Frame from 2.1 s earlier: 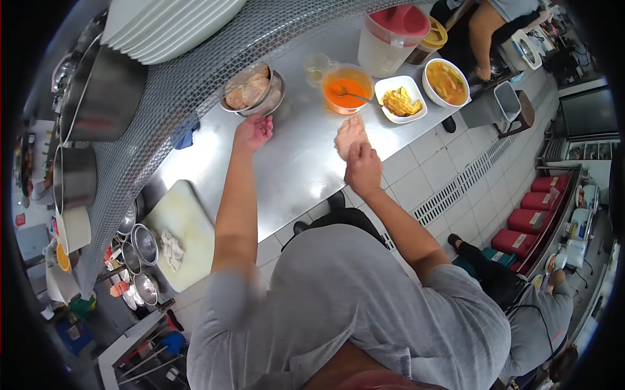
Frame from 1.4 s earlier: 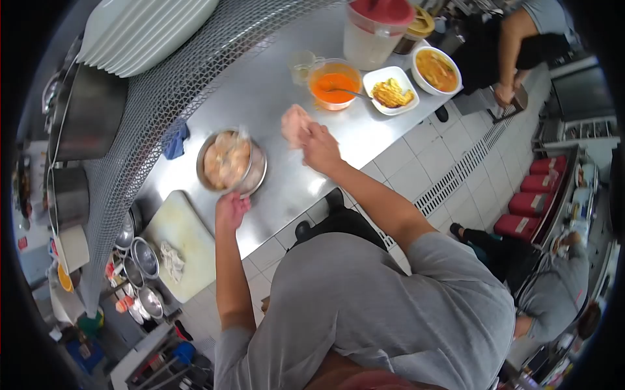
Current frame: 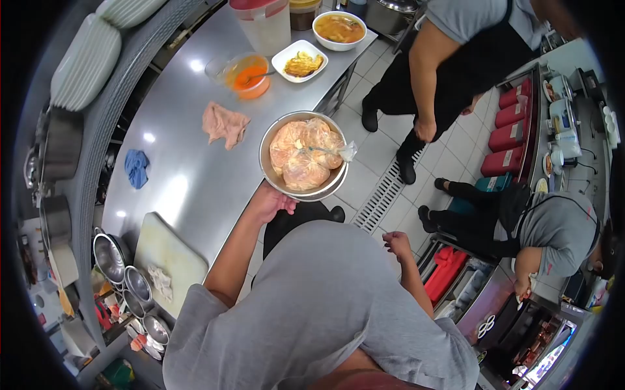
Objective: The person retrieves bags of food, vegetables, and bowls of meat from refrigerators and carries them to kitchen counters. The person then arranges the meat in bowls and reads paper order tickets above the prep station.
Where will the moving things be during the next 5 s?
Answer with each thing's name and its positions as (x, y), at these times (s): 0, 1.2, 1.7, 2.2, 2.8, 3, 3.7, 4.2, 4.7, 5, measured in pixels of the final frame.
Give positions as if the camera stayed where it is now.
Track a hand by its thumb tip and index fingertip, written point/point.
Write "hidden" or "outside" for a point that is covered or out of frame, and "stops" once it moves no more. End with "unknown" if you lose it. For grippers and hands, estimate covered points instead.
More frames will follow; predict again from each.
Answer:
steel bowl of marinated chicken: (304, 153) (334, 123) (411, 141) (463, 191) (480, 196) (460, 182) (321, 133) (330, 131) (297, 125) (280, 121)
steel bowl of pale raw meat: (317, 191) (279, 161) (262, 159) (262, 159) (262, 159) (262, 159) (267, 141) (260, 150) (280, 118) (367, 107)
left hand: (290, 183)/(295, 184) (265, 178)/(270, 179) (247, 194)/(251, 193) (464, 193)/(459, 185) (489, 187)/(483, 192) (454, 201)/(459, 185) (250, 158)/(253, 160) (244, 170)/(248, 164) (254, 139)/(262, 135) (341, 114)/(346, 113)
right hand: (383, 235)/(384, 239) (359, 151)/(359, 137) (421, 170)/(421, 164) (464, 215)/(465, 221) (481, 222)/(482, 223) (457, 203)/(458, 196) (346, 147)/(342, 142) (349, 146)/(345, 143) (317, 130)/(315, 133) (404, 130)/(398, 132)

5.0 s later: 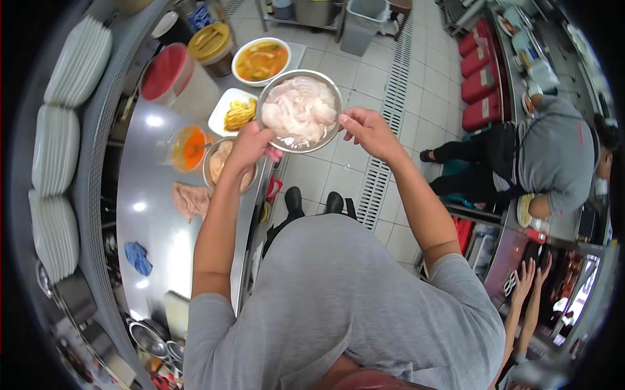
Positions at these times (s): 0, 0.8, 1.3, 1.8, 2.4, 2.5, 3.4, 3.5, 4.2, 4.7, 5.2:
steel bowl of marinated chicken: (225, 164) (225, 164) (225, 164) (225, 164) (225, 164) (227, 162) (250, 151) (256, 151) (410, 19) (468, 19) (478, 8)
steel bowl of pale raw meat: (299, 111) (418, 57) (437, 21) (446, 22) (413, 32) (399, 35) (272, 195) (277, 193) (380, 21) outside outside
left hand: (273, 133)/(279, 128) (399, 59)/(402, 64) (425, 17)/(421, 17) (442, 19)/(436, 15) (412, 38)/(413, 41) (400, 44)/(401, 46) (304, 202)/(301, 202) (307, 199)/(304, 201) (385, 26)/(383, 30) outside outside
right hand: (342, 118)/(341, 123) (442, 71)/(456, 58) (430, 26)/(449, 18) (440, 25)/(451, 22) (437, 27)/(435, 25) (425, 33)/(423, 32) (272, 134)/(272, 136) (277, 131)/(276, 134) (425, 24)/(422, 23) (475, 27)/(474, 26) (483, 13)/(483, 13)

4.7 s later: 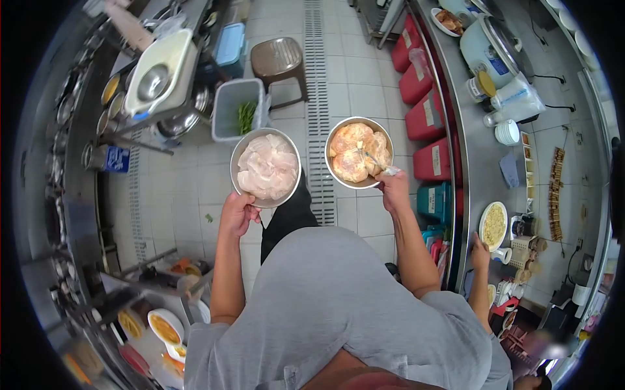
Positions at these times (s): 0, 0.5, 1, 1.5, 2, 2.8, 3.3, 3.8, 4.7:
steel bowl of marinated chicken: (358, 153) (398, 48) (418, 24) (423, 6) outside outside outside outside outside
steel bowl of pale raw meat: (266, 168) (302, 35) outside outside (432, 0) stops
left hand: (251, 195)/(254, 198) (282, 47)/(287, 51) outside outside outside unknown
right hand: (376, 175)/(376, 167) (409, 72)/(411, 69) (424, 39)/(425, 39) (422, 15)/(424, 15) outside/(418, 1) outside outside outside outside

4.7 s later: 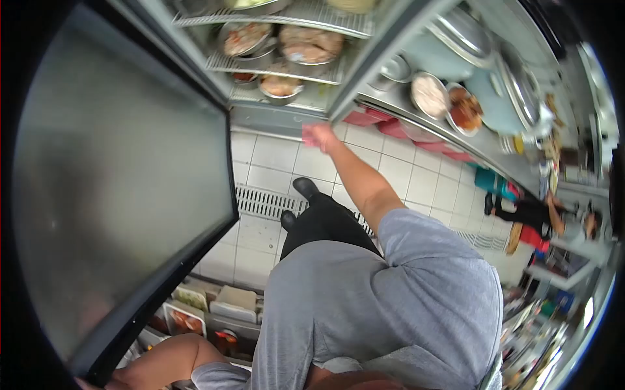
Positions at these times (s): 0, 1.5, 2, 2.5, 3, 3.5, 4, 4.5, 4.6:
steel bowl of pale raw meat: (430, 96) (437, 133) (477, 236) (493, 286) (513, 280) (524, 280) (532, 284) stops
glass refrigerator door: (117, 185) (599, 165) hidden hidden hidden hidden hidden hidden hidden
right hand: (303, 125)/(303, 129) (439, 151)/(436, 151) (465, 250)/(463, 248) (480, 290)/(478, 289) (504, 285)/(502, 285) (521, 285)/(520, 285) (531, 291)/(529, 291) (529, 303)/(525, 306) (529, 309)/(525, 313)

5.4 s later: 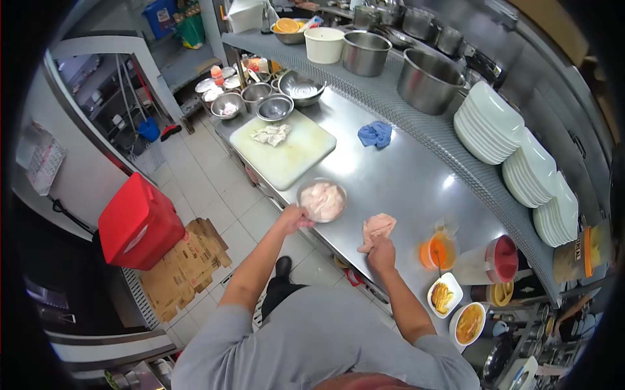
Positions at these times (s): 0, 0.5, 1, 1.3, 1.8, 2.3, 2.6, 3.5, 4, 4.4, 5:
pink cloth: (378, 229) (345, 209) (349, 221) (374, 239) (386, 258) stops
steel bowl of pale raw meat: (321, 201) (335, 169) stops
stack of empty steel bowls: (274, 107) (274, 107) (274, 107) (274, 107) (274, 107) (269, 109) (229, 122) (186, 106) (191, 101) (221, 106) (223, 108)
steel bowl with meat scraps: (228, 106) (228, 106) (228, 106) (228, 106) (228, 106) (228, 106) (228, 106) (226, 108) (228, 98) (256, 101) (394, 181)
left hand: (307, 213)/(309, 208) (340, 216)/(346, 221) (341, 205)/(341, 207) (339, 211)/(340, 209) (252, 133)/(251, 136) (257, 114)/(257, 116) (218, 126)/(216, 131) (176, 111)/(176, 114) (181, 104)/(181, 107) (210, 105)/(211, 103) (215, 90)/(221, 85)
right hand: (375, 245)/(373, 237) (339, 219)/(346, 208) (338, 216)/(345, 214) (371, 244)/(375, 236) (346, 241)/(356, 234) (270, 183)/(279, 181) (259, 145)/(264, 146) (234, 106)/(239, 107) (231, 100)/(232, 102) (255, 110)/(256, 112) (388, 191)/(387, 188)

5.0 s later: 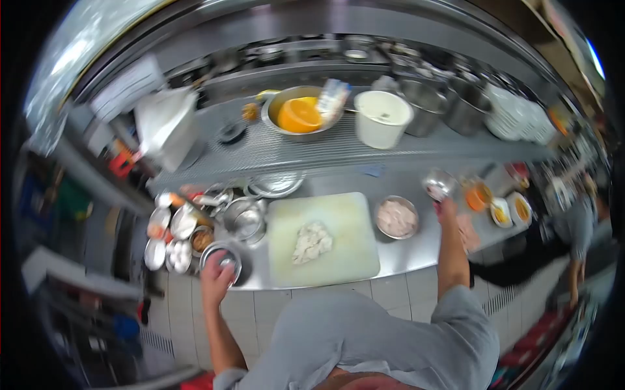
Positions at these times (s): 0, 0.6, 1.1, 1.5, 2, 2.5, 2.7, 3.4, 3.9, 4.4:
pink cloth: (468, 233) (464, 227) (415, 260) (427, 249) (444, 239) (442, 246) stops
paper order tickets: (127, 88) (127, 88) (127, 88) (127, 88) (127, 88) (127, 88) (127, 88) (127, 90) (130, 116) (189, 165)
left hand: (231, 266)/(226, 254) (351, 258)/(349, 244) (420, 259)/(414, 265) (419, 261)/(415, 260) (398, 254)/(401, 238) (257, 237)/(255, 221) (136, 192)/(134, 182) (103, 118)/(95, 113) (107, 146)/(103, 134) (175, 182)/(171, 166)
right hand: (444, 196)/(440, 195) (463, 232)/(468, 228) (425, 271)/(425, 262) (436, 261)/(438, 256) (447, 246)/(449, 240) (398, 281)/(397, 274) (386, 279)/(384, 271) (134, 76)/(148, 77) (135, 128)/(143, 119) (195, 159)/(198, 161)

